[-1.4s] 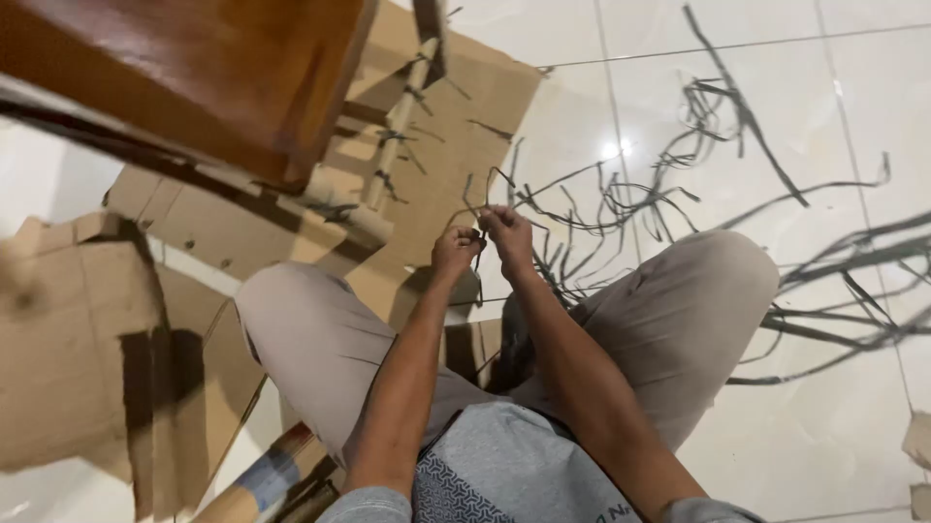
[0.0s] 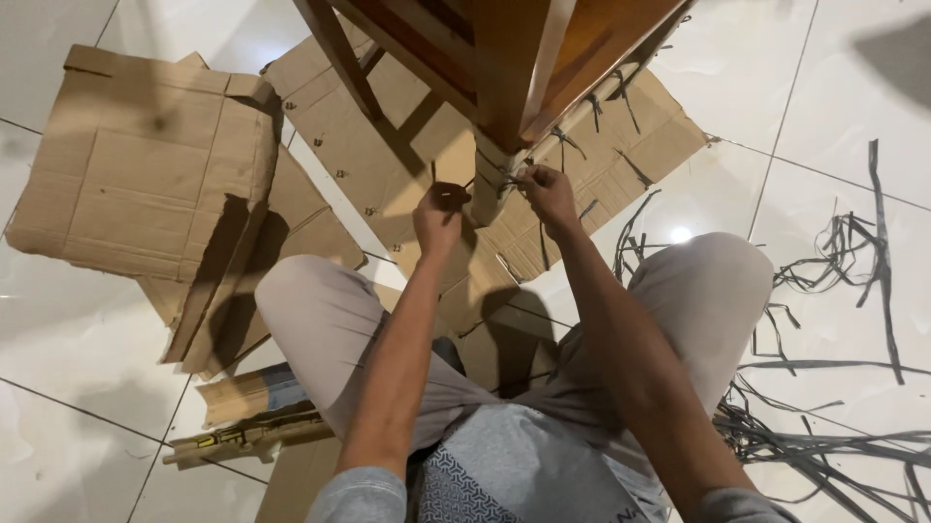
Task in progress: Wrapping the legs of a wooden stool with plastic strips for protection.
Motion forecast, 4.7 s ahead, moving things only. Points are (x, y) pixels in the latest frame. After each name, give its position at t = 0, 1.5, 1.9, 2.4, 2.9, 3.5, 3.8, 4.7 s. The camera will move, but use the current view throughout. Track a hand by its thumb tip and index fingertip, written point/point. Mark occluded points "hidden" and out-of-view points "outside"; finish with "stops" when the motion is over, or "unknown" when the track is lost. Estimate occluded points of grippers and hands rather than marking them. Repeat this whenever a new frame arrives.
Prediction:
short dark plastic strip: (492, 183) (496, 216) (499, 217) (498, 215) (488, 218) (486, 217) (493, 217) (494, 216)
left hand: (459, 196)/(464, 193) (493, 215)/(492, 221) (496, 216)/(490, 221) (494, 216)/(491, 214) (483, 214)/(476, 216) (478, 212)/(483, 216) (481, 213)/(489, 214) (490, 223)/(490, 216)
right hand: (520, 173)/(518, 180) (503, 212)/(501, 217) (502, 213)/(502, 219) (503, 212)/(509, 211) (493, 227)/(492, 220) (492, 227)/(491, 223) (495, 223)/(497, 223) (496, 222)/(498, 217)

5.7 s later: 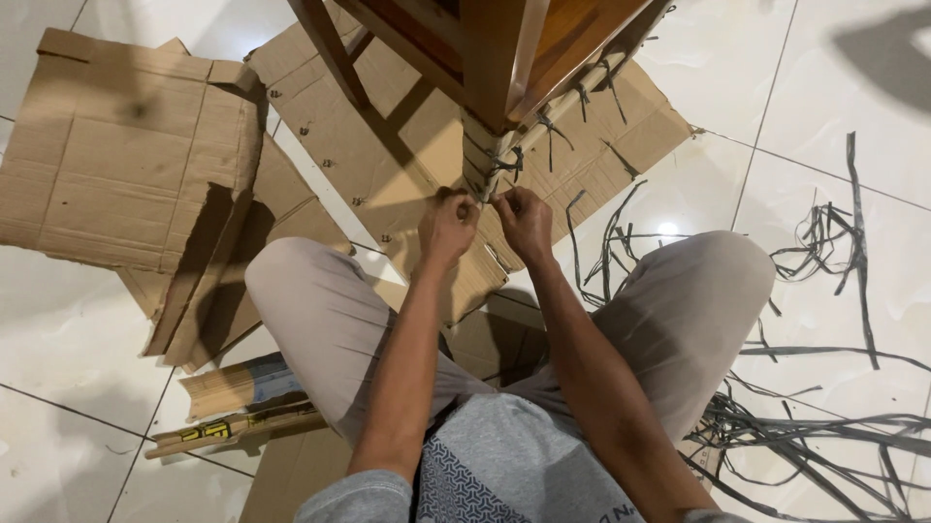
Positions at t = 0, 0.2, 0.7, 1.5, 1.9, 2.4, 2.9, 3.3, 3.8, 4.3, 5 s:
left hand: (476, 205)/(471, 206) (479, 193)/(478, 205) (461, 195)/(454, 195) (479, 210)/(481, 211) (496, 208)/(498, 209) (492, 216)/(487, 212) (478, 221)/(475, 219) (468, 199)/(476, 205) (480, 205)/(483, 207) (479, 204)/(480, 207) (479, 210)/(475, 206)
right hand: (493, 194)/(502, 202) (497, 189)/(505, 199) (505, 185)/(514, 192) (510, 194)/(510, 204) (496, 212)/(495, 217) stops

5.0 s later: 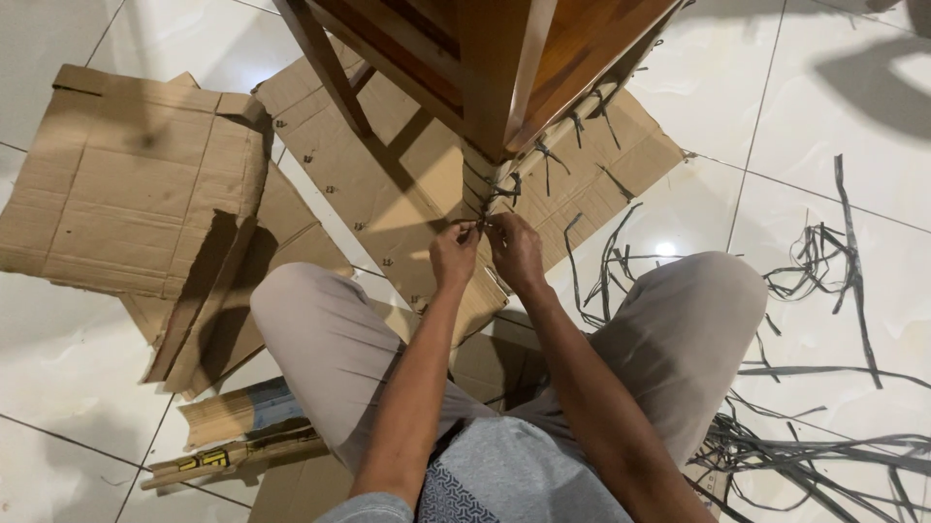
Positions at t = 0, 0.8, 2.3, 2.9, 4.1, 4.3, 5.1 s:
short dark plastic strip: (482, 221) (489, 210) (463, 225) (463, 225) (463, 225) (463, 225) hidden
short dark plastic strip: (572, 260) (572, 260) (561, 282) (552, 294) (536, 261) (517, 237) (484, 238)
left hand: (476, 229)/(473, 225) (475, 232)/(465, 228) (519, 280)/(515, 280) (522, 292)/(516, 291) (470, 258)/(466, 256) (440, 240)/(435, 234) (431, 245)/(430, 240)
right hand: (490, 226)/(490, 222) (502, 205)/(500, 217) (547, 304)/(555, 295) (551, 305)/(547, 298) (534, 268)/(535, 270) (518, 243)/(515, 241) (490, 235)/(486, 238)

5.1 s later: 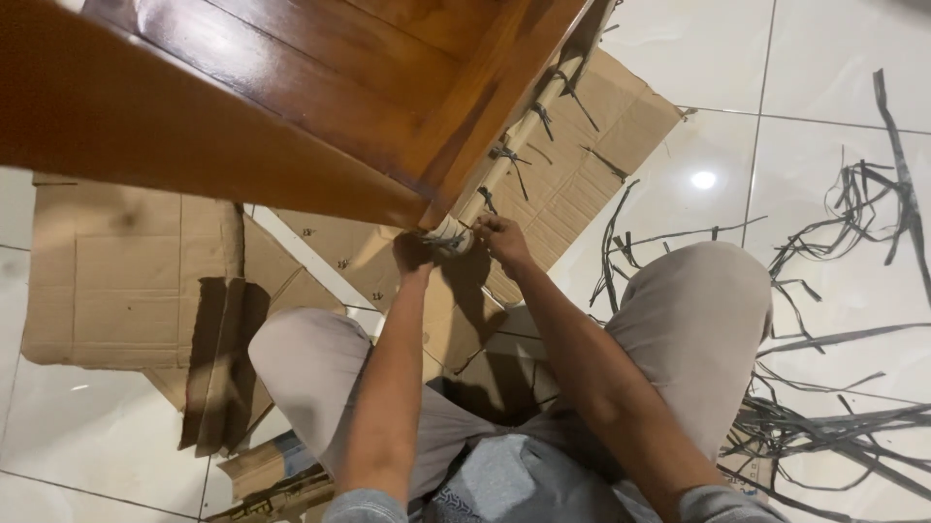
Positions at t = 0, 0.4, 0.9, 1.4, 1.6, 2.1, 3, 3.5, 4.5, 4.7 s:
left hand: (427, 238)/(426, 233) (435, 236)/(432, 235) (458, 230)/(457, 231) (470, 227)/(469, 230) (472, 228)/(469, 229) (465, 232)/(464, 231) (446, 232)/(461, 232) (450, 231)/(461, 229) (449, 232)/(436, 238) (450, 231)/(440, 239)

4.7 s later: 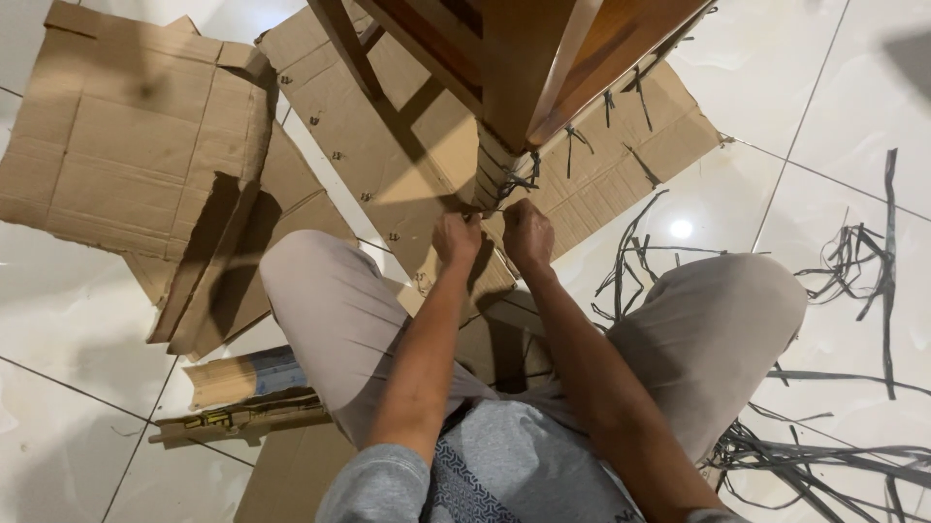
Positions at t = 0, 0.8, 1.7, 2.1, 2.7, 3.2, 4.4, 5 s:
left hand: (480, 213)/(465, 219) (476, 216)/(484, 210) (466, 207)/(471, 214) (486, 214)/(478, 219) (488, 214)/(484, 216) (483, 213)/(482, 213) stops
right hand: (508, 211)/(511, 214) (499, 219)/(500, 215) (493, 214)/(498, 210) stops

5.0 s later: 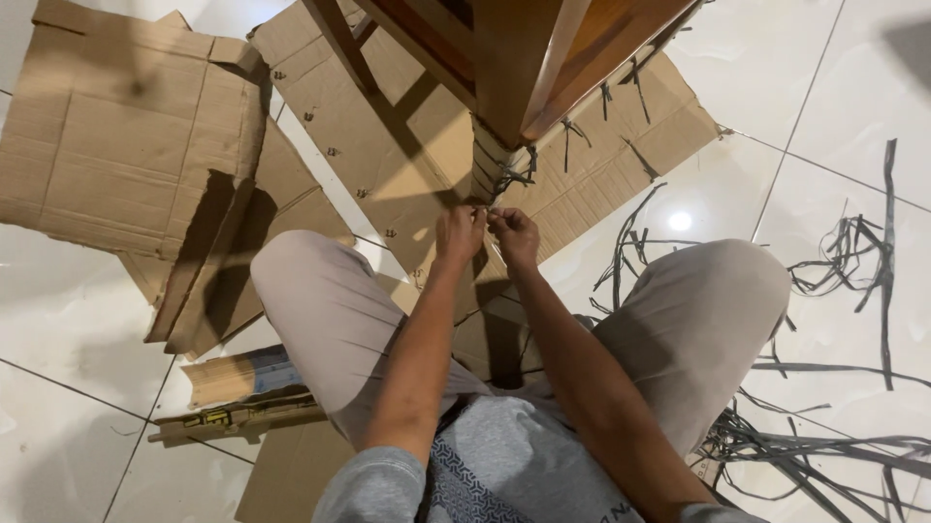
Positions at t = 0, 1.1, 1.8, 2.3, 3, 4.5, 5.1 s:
short dark plastic strip: hidden hidden hidden hidden (640, 299) (576, 252) (550, 243)
left hand: (484, 209)/(478, 211) (485, 207)/(490, 214) (478, 206)/(485, 209) (548, 234)/(551, 242) (568, 252)/(565, 258) (570, 237)/(569, 240) (541, 228)/(539, 234)
right hand: (493, 214)/(493, 213) (503, 219)/(503, 222) (531, 240)/(531, 244) (580, 277)/(585, 276) (620, 297)/(638, 292) (584, 257)/(574, 265) (562, 245)/(559, 252)

